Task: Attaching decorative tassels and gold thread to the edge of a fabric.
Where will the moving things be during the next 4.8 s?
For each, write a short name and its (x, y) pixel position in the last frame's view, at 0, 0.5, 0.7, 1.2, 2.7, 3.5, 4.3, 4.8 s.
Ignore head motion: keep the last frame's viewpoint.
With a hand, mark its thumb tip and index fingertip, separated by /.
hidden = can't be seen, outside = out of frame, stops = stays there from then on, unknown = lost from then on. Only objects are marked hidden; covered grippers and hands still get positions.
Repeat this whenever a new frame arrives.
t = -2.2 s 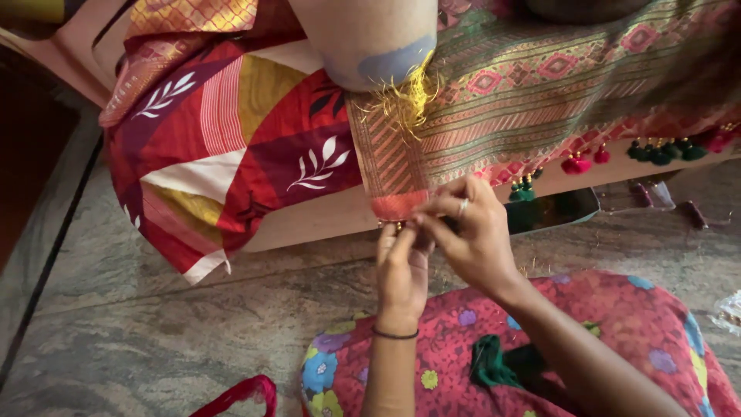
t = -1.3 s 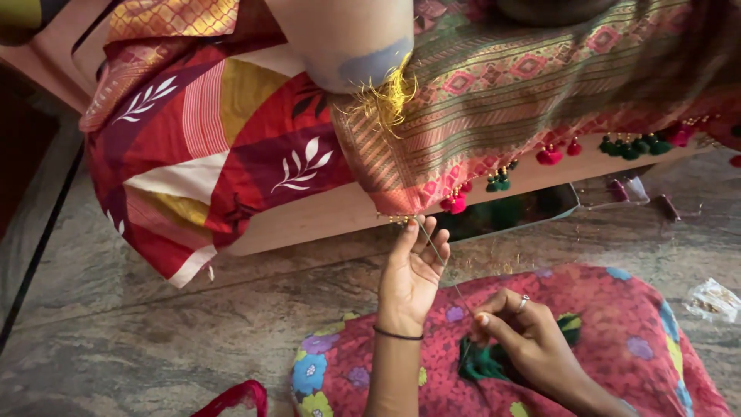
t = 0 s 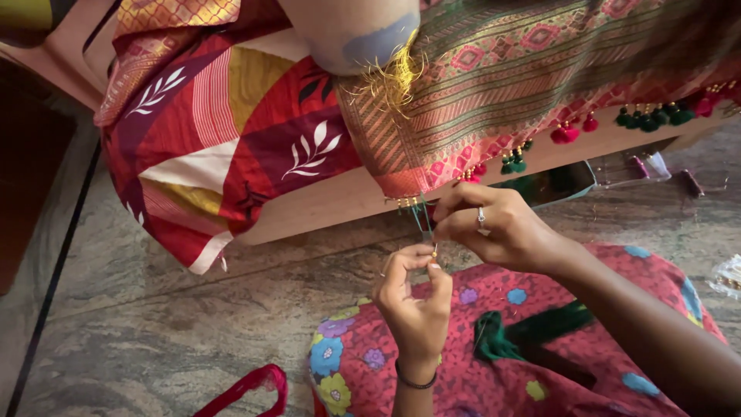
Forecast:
sewing needle with thin thread: (434, 244) (461, 311) (471, 336) hidden hidden hidden hidden hidden
left hand: (435, 265)/(428, 263) (425, 237)/(431, 232) (423, 212)/(429, 209) (414, 225)/(417, 229) (418, 206)/(423, 204) (403, 228)/(406, 232) (423, 193)/(420, 204) (425, 199)/(424, 196)
right hand: (453, 239)/(442, 236) (470, 298)/(464, 293) (466, 312)/(460, 303) (428, 216)/(424, 217) (435, 213)/(435, 202) (439, 207)/(434, 211) (442, 214)/(435, 207) (449, 200)/(446, 193)

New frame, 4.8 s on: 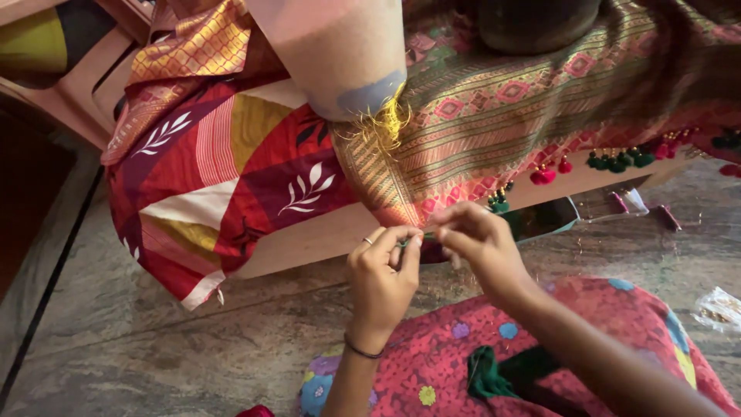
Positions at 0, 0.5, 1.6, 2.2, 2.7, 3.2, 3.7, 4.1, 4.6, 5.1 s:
green silk thread bundle: (507, 371) (507, 371) (507, 371) (507, 371) (507, 371) (507, 371) (507, 371) (507, 371) (547, 361) (592, 405)
black-handled scissors: hidden hidden hidden outside (564, 389) (535, 273) (523, 267) outside outside outside
dark brown comb: (579, 396) (579, 396) (579, 396) (579, 396) (579, 396) (579, 396) (579, 396) (579, 396) (579, 396) (538, 383)
sewing needle with thin thread: hidden (424, 232) hidden hidden hidden hidden hidden hidden (389, 386) (389, 386)
left hand: (417, 235)/(416, 233) (408, 245)/(406, 241) (409, 260)/(411, 264) (421, 248)/(425, 246) (415, 252)/(420, 248) (416, 251)/(420, 249) (413, 254)/(416, 253) (340, 356)/(339, 356) (341, 402)/(322, 389) (479, 379)/(479, 350)
right hand: (441, 235)/(437, 229) (427, 250)/(427, 242) (433, 233)/(428, 239) outside unknown

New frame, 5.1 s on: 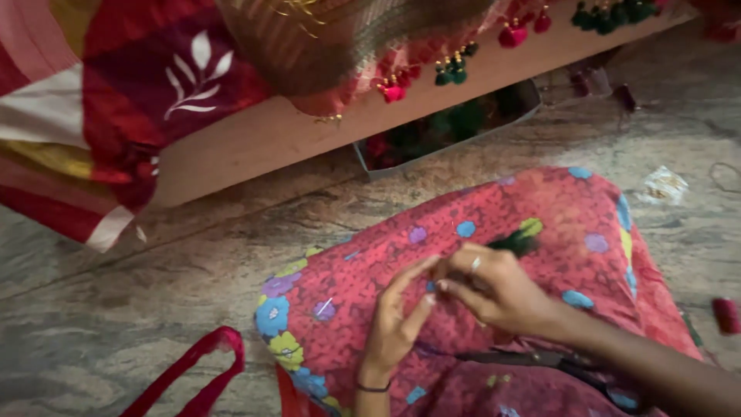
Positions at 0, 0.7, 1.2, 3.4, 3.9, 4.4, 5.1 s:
green silk thread bundle: (500, 248) (418, 293) (371, 369) hidden hidden (460, 271) outside
dark brown comb: (487, 286) (460, 284) hidden (509, 300) (509, 300) (466, 302) (538, 241)
left hand: (423, 288)/(424, 261) (339, 297)/(336, 282) (272, 381)/(277, 370) unknown
right hand: (444, 288)/(445, 283) (488, 297)/(488, 285) (435, 261)/(413, 245) unknown

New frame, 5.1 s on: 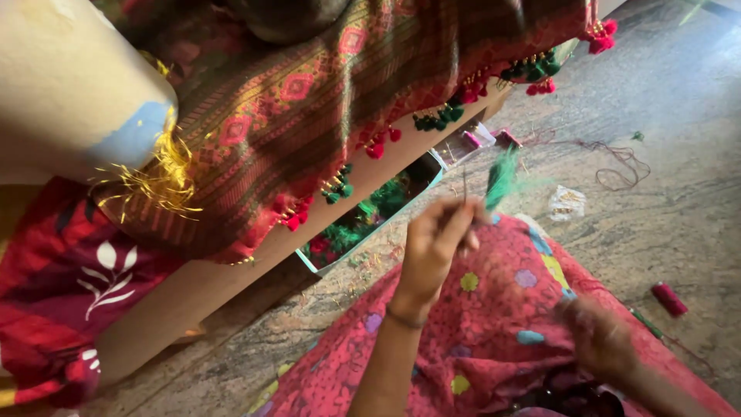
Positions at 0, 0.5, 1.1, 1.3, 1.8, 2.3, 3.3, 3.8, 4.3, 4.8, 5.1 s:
green silk thread bundle: (498, 185) (478, 285) (481, 283) (477, 284) (477, 286) (476, 288) (427, 292) (346, 317) (325, 309) (280, 298) (281, 309)
dark brown comb: (473, 286) (501, 224) (523, 229) (517, 226) (506, 218) (532, 210) (468, 379) stops
left hand: (467, 213)/(480, 211) (438, 344)/(444, 334) (428, 341)/(429, 331) (426, 340)/(427, 333) (428, 345)/(428, 341) (423, 348)/(423, 344) (347, 315)/(343, 304) (274, 286)/(275, 275) (268, 290)/(272, 277) (267, 310)/(274, 305) (263, 310)/(268, 305)
right hand: (568, 325)/(567, 306) (518, 240)/(512, 228) (534, 251)/(520, 226) (522, 266)/(500, 249) (534, 241)/(524, 220) (557, 247)/(548, 230) (383, 301)/(380, 299) (330, 297)/(315, 282) (308, 294)/(304, 290) (286, 290)/(278, 286) (286, 289)/(276, 286)

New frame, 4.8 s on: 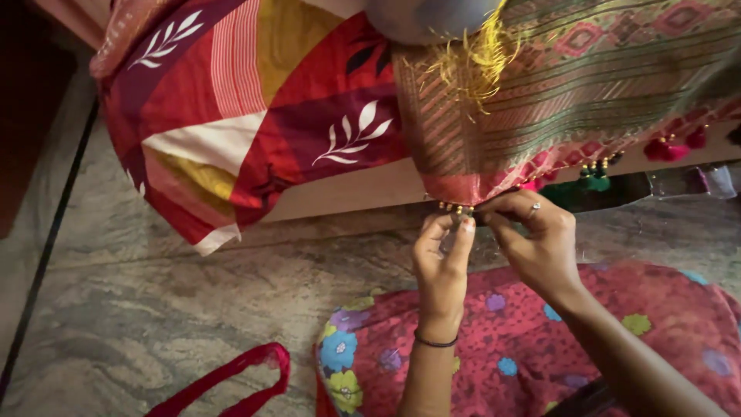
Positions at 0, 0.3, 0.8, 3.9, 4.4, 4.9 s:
green silk thread bundle: (479, 220) (479, 230) (485, 238) (459, 223) (465, 236) (491, 229)

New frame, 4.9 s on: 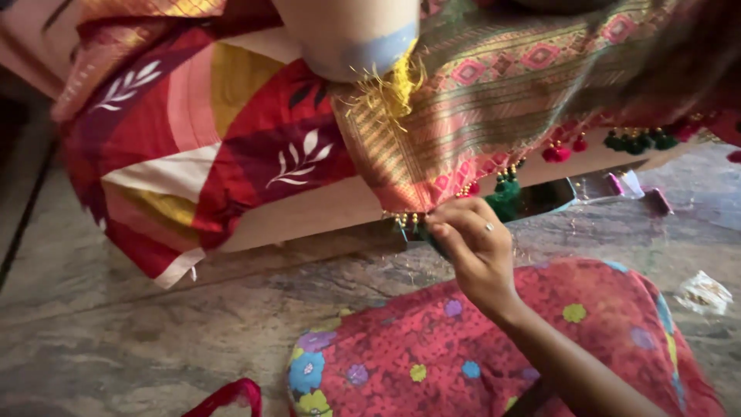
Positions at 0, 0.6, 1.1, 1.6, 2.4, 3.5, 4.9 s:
green silk thread bundle: (435, 241) (440, 254) (455, 266) (454, 273) (443, 248) (441, 157) (442, 105)
right hand: (435, 228)/(430, 224) (456, 223)/(449, 219) (445, 209)/(442, 201) (432, 201)/(431, 194) (437, 128)/(433, 122) outside outside

